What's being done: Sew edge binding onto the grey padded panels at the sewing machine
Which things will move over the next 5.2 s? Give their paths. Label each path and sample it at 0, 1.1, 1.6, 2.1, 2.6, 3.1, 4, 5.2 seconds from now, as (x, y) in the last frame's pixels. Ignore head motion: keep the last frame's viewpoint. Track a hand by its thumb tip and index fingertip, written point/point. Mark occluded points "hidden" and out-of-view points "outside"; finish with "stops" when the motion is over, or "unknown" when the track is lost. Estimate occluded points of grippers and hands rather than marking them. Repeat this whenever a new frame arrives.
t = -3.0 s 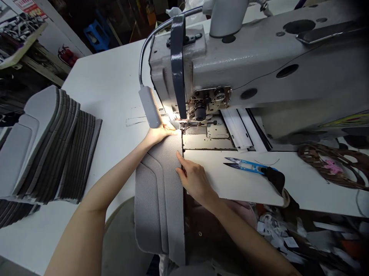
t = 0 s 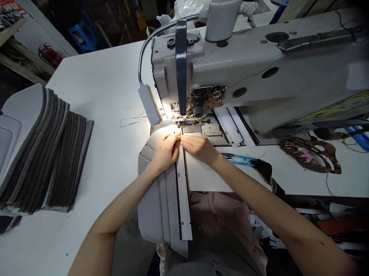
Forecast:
grey padded panel: (160, 193) (161, 184) (161, 178) (161, 181) (161, 182) (160, 167) (155, 149) (155, 133)
white binding strip with black edge: (183, 188) (183, 175) (183, 173) (183, 173) (183, 173) (183, 169) (181, 154) (180, 136)
left hand: (178, 143)/(182, 140) (178, 137)/(181, 138) (179, 160)/(187, 152) (181, 142)/(183, 137) (178, 144)/(184, 138) (180, 154)/(187, 146) (178, 143)/(185, 137) (178, 141)/(184, 137)
right hand: (182, 143)/(182, 147) (188, 200)/(189, 206) (190, 206)/(188, 181) (188, 209)/(187, 180) (188, 209)/(187, 181) (190, 203)/(187, 177) (180, 189)/(181, 168) (181, 163)/(184, 142)

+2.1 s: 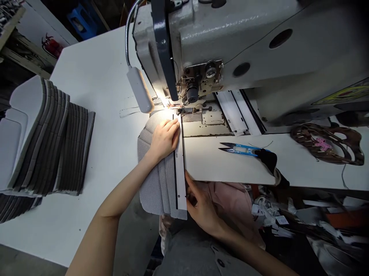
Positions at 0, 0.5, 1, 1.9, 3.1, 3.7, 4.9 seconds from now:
grey padded panel: (159, 170) (158, 171) (157, 157) (153, 139) (152, 122) (153, 118) (153, 117)
white binding strip with black edge: (180, 163) (180, 162) (179, 158) (178, 143) (178, 126) (178, 120) (178, 122)
left hand: (179, 131)/(182, 126) (176, 134)/(182, 127) (178, 143)/(184, 136) (176, 133)/(183, 126) (176, 131)/(182, 126) (178, 128)/(180, 131) (173, 133)/(181, 130)
right hand: (186, 197)/(184, 169) (185, 196)/(184, 170) (187, 191)/(184, 166) (178, 178)/(180, 157) (180, 153)/(183, 132) (185, 143)/(184, 150) (184, 141)/(182, 146)

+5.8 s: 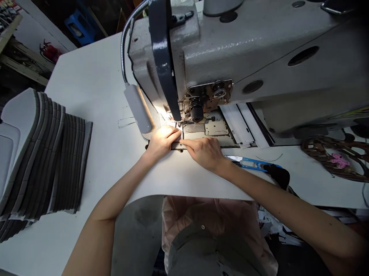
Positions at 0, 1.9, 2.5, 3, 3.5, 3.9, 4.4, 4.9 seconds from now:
orange fabric strip: hidden hidden (123, 138) (140, 164) (159, 156) (174, 150) hidden hidden
grey padded panel: (157, 121) (144, 102) (104, 164) (134, 206) (154, 253) (125, 207) (136, 144) (138, 144)
long grey padded panel: hidden outside outside outside (155, 188) (161, 206) (160, 203) (160, 200)
left hand: (176, 136)/(183, 133) (157, 127)/(158, 123) outside outside (151, 181)/(154, 182) (168, 138)/(169, 136) unknown
right hand: (189, 144)/(181, 143) (186, 149)/(183, 140) (103, 167)/(91, 117) (138, 167)/(126, 152) (150, 170)/(154, 158) (173, 167)/(172, 168) (181, 157)/(180, 162) (184, 155)/(179, 161)

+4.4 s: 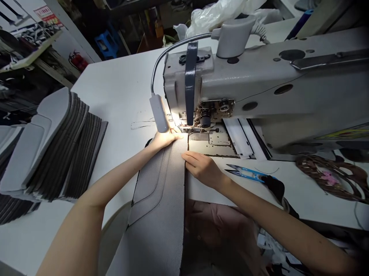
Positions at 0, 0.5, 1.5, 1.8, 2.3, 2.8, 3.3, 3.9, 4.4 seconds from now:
long grey padded panel: (159, 207) (159, 204) (153, 195) (155, 204) (154, 204) (151, 204) (157, 198) (155, 185) (157, 172)
white binding strip with black edge: hidden (249, 138) (249, 128) (206, 202) (185, 200) (182, 198) (187, 188) (186, 173) (186, 164)
right hand: (186, 160)/(185, 164) (189, 158)/(184, 164) (255, 137)/(247, 136) (195, 219)/(199, 212) (173, 239)/(185, 231) (183, 198)/(188, 168) (189, 191)/(188, 165) (189, 183)/(189, 161) (186, 183)/(188, 161)

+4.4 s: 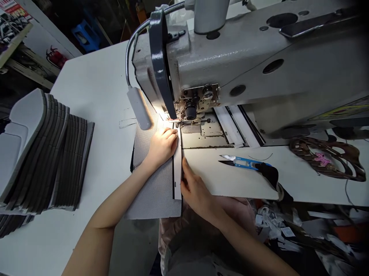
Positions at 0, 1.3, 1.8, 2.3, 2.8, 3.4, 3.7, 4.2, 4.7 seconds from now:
long grey padded panel: (153, 169) (152, 149) (148, 141) (149, 139) (148, 139) (148, 133) (148, 129) (148, 125) (144, 123)
white binding strip with black edge: (178, 159) (178, 142) (177, 136) (177, 134) (177, 134) (177, 130) (176, 128) hidden hidden
left hand: (176, 137)/(179, 138) (177, 135)/(178, 138) (175, 137)/(176, 142) (177, 139)/(178, 143) (175, 147)/(179, 147) (172, 142)/(180, 140) (172, 136)/(178, 134) (170, 134)/(176, 133) (171, 127)/(174, 128)
right hand: (180, 179)/(181, 156) (178, 162)/(188, 136) (180, 150)/(189, 125) (181, 150)/(191, 124) (185, 153)/(183, 157) (188, 151)/(181, 152) (187, 145)/(182, 147) (184, 137)/(177, 133) (185, 142)/(178, 140)

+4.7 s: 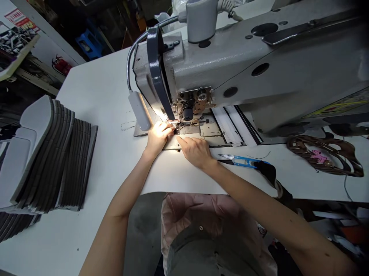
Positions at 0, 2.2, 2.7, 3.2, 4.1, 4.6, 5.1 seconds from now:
orange fabric strip: hidden outside outside (211, 193) (179, 169) (182, 178) (186, 188)
grey padded panel: (23, 146) (23, 146) (23, 146) outside (154, 209) (156, 200) (160, 190)
left hand: (171, 129)/(174, 130) (292, 196)/(300, 211) unknown

